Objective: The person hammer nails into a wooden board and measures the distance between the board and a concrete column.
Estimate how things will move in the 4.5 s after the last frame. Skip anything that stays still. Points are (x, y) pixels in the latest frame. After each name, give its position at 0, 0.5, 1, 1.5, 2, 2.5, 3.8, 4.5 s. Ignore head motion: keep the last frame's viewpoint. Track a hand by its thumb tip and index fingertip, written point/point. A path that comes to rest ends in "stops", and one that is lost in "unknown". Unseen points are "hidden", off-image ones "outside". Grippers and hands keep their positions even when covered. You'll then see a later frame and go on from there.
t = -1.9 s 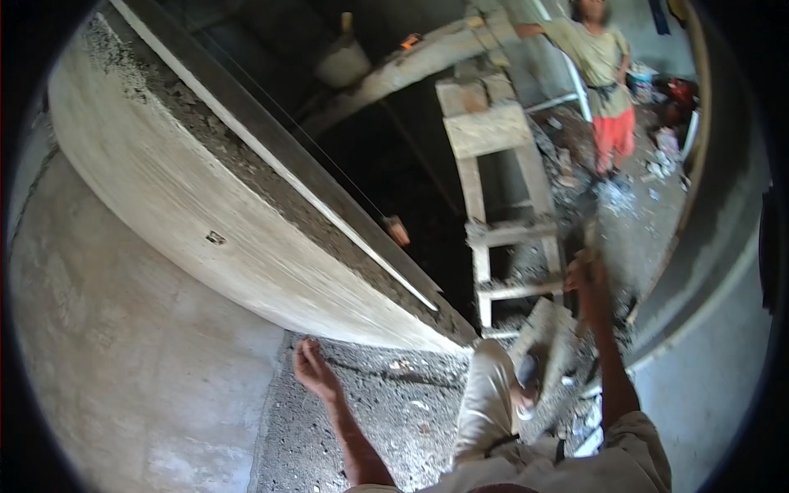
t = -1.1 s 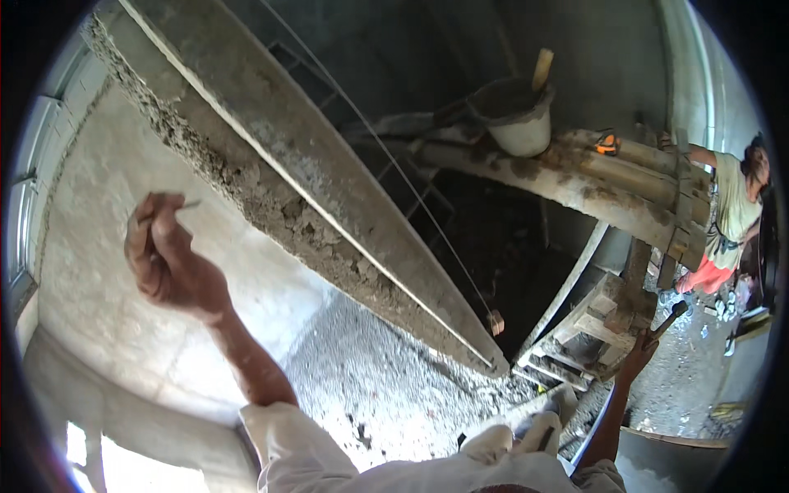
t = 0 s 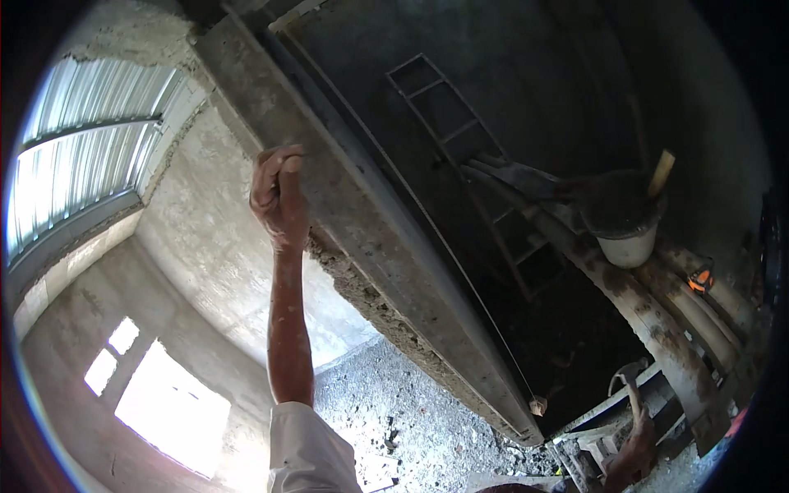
claw hammer with wooden handle: (634, 397) (644, 392) (580, 407) (552, 412) (493, 354) (453, 286) (536, 340) (403, 266)
small metal nail: (300, 152) (340, 183) (348, 209) (340, 199) (351, 199) (351, 211) (374, 212) (360, 217)
left hand: (281, 150)/(288, 143) (335, 191)/(338, 181) (341, 214)/(347, 203) (334, 202)/(338, 193) (345, 202)/(349, 193) (345, 211)/(353, 202) (366, 215)/(369, 205) (352, 217)/(360, 206)
right hand: (638, 420)/(645, 404) (647, 417)/(657, 399) (554, 432)/(576, 418) (535, 443)/(555, 406) (482, 393)/(501, 352) (425, 343)/(448, 303) (434, 374)/(456, 360) (402, 321)/(413, 289)

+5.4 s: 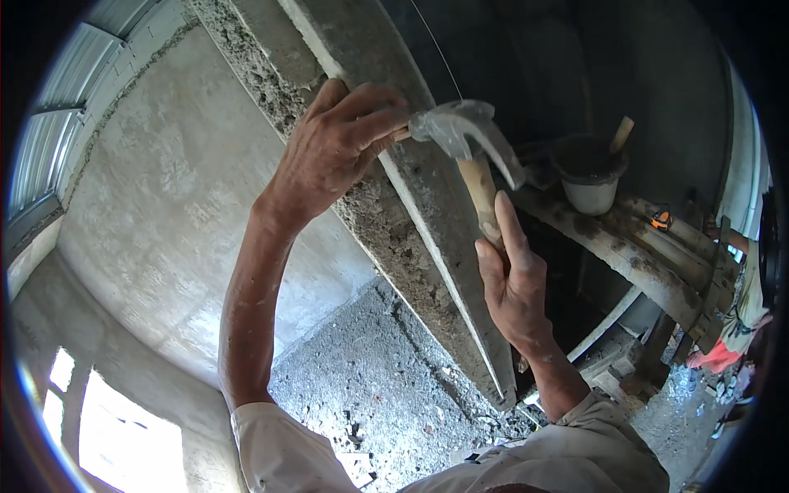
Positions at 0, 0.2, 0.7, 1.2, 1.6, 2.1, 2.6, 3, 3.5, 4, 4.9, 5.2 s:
claw hammer with wooden handle: (475, 170) (691, 324) (565, 203) (552, 231) (525, 211) (601, 192) (553, 186) (591, 186) (533, 169) (694, 314) (531, 227) (529, 198)
small metal nail: (404, 133) (431, 128) (418, 103) (420, 121) (414, 127) (413, 138) (413, 128) (413, 133) (413, 127) (430, 122) hidden hidden
left hand: (392, 136)/(406, 121) (410, 131)/(420, 121) (400, 112)/(412, 108) (390, 122)/(405, 115) (387, 133)/(400, 124) (386, 141)/(401, 136) (393, 132)/(402, 126) (397, 134)/(402, 127) (399, 136)/(401, 123) (412, 136)/(417, 124) (306, 3)/outside (292, 8)/outside
right hand: (473, 249)/(493, 190) (623, 308)/(606, 288) (536, 273)/(571, 223) (538, 302)/(565, 249) (526, 290)/(549, 230) (557, 292)/(542, 246) (537, 269)/(569, 209) (535, 273)/(522, 259) (524, 250)/(546, 198) (611, 340)/(614, 280) (528, 288)/(547, 242) (528, 265)/(538, 220)

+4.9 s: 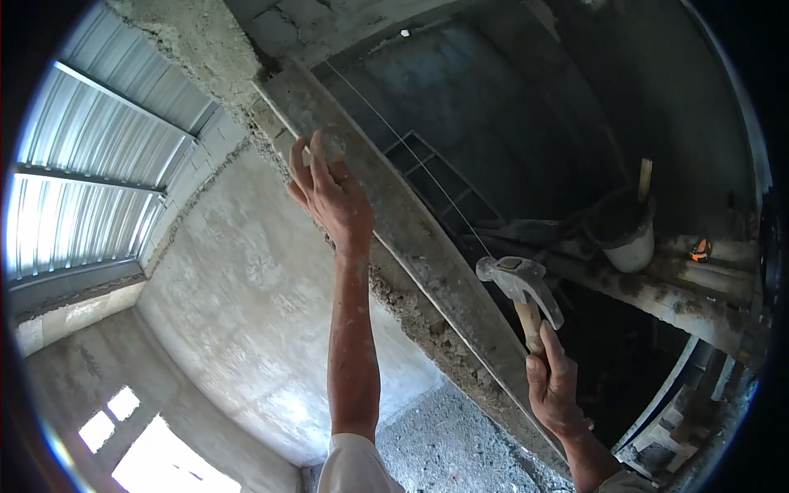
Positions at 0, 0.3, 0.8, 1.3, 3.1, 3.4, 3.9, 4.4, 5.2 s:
claw hammer with wooden handle: (526, 308) (526, 283) (531, 296) (493, 291) (450, 241) (504, 315) (468, 270) (567, 284) (464, 188)
left hand: (332, 161)/(322, 130) (324, 164)/(318, 127) (350, 152)/(369, 123) (355, 158)/(382, 128) (365, 168)/(384, 134) (360, 171)/(381, 136) (361, 164)/(386, 135) (365, 162)/(386, 135) (378, 156)/(383, 131)
right hand: (529, 358)/(541, 318) (529, 339)/(536, 300) (528, 345)/(541, 308) (493, 345)/(496, 317) (479, 297)/(472, 264) (505, 350)/(508, 314) (488, 309)/(477, 276) (529, 341)/(533, 326) (437, 266)/(468, 189)

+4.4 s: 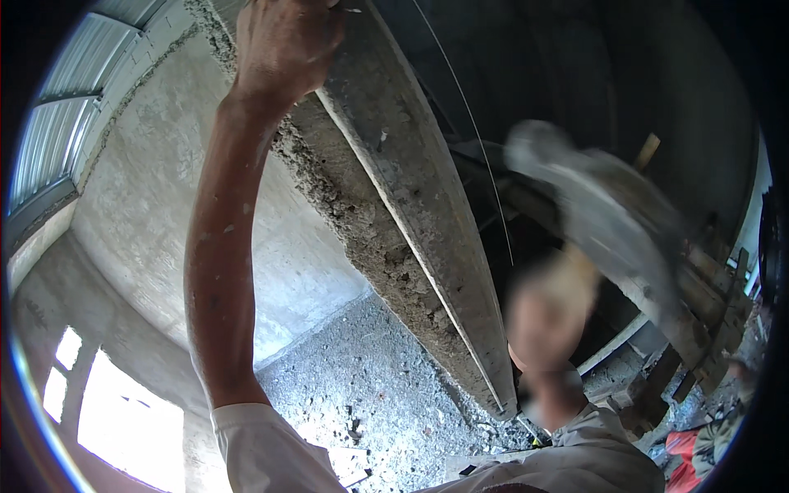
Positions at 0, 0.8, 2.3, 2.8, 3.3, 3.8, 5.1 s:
claw hammer with wooden handle: (586, 246) (492, 72) (418, 33) (445, 47) (448, 149) (483, 159) (431, 155)
left hand: (334, 10)/outside (358, 0)/outside (405, 158)/(336, 142) (391, 137)/(345, 134) (388, 136)/(342, 132) (393, 135)/(349, 126) (336, 192)/(308, 171)
right hand: (523, 306)/(530, 287) (419, 178)/(496, 76) (376, 122)/(403, 56) (445, 142)/(478, 61) (479, 233)/(475, 165) (503, 242)/(519, 171) (471, 242)/(474, 192)

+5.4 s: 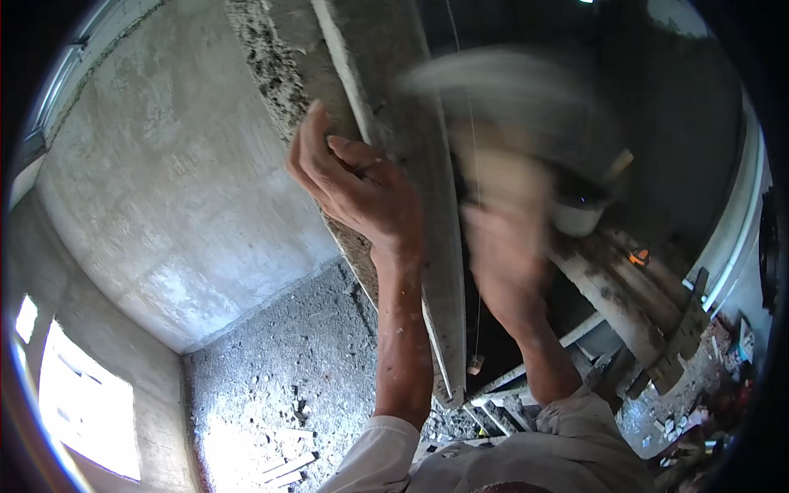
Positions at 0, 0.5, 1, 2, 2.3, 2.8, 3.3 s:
claw hammer with wooden handle: (505, 148) (459, 134) (431, 145) (556, 369) (540, 360) (505, 172) (478, 29)
left hand: (333, 130)/(312, 105) (326, 137)/(312, 108) (340, 130)/(328, 104) (329, 113)/(294, 103) (336, 118)/(298, 110) (338, 119)/(304, 114) (339, 118)/(307, 119)
right hand: (473, 221)/(500, 166) (464, 203)/(462, 196) (435, 201)/(446, 141) (547, 387)/(564, 377) (528, 380)/(541, 368) (522, 193)/(507, 146) (486, 43)/(477, 11)

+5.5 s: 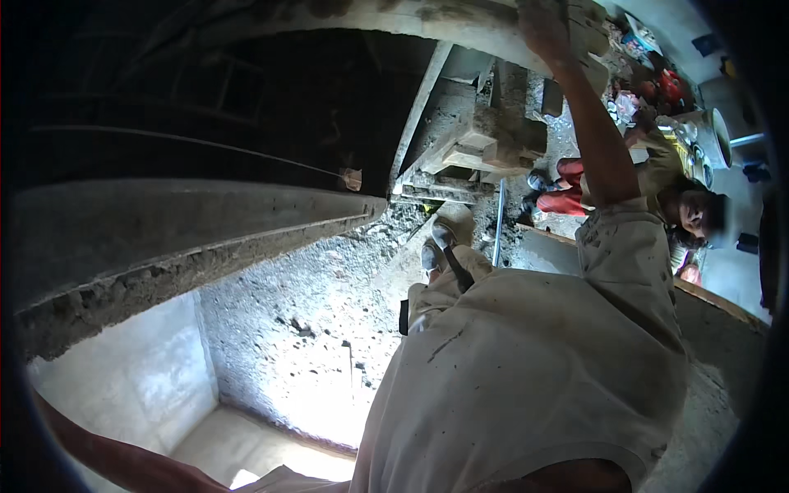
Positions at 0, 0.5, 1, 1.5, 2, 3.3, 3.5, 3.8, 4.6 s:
claw hammer with wooden handle: hidden (482, 30) (542, 18) stops
orange and black tape measure: outside outside outside outside outside (145, 376) (124, 356) (153, 331) (311, 317)
right hand: (524, 19)/(521, 2) (501, 36)/(500, 2) (500, 7)/outside outside outside (191, 393)/(119, 460) (166, 400)/(64, 385) (187, 386)/(103, 360) (303, 320)/(286, 290)

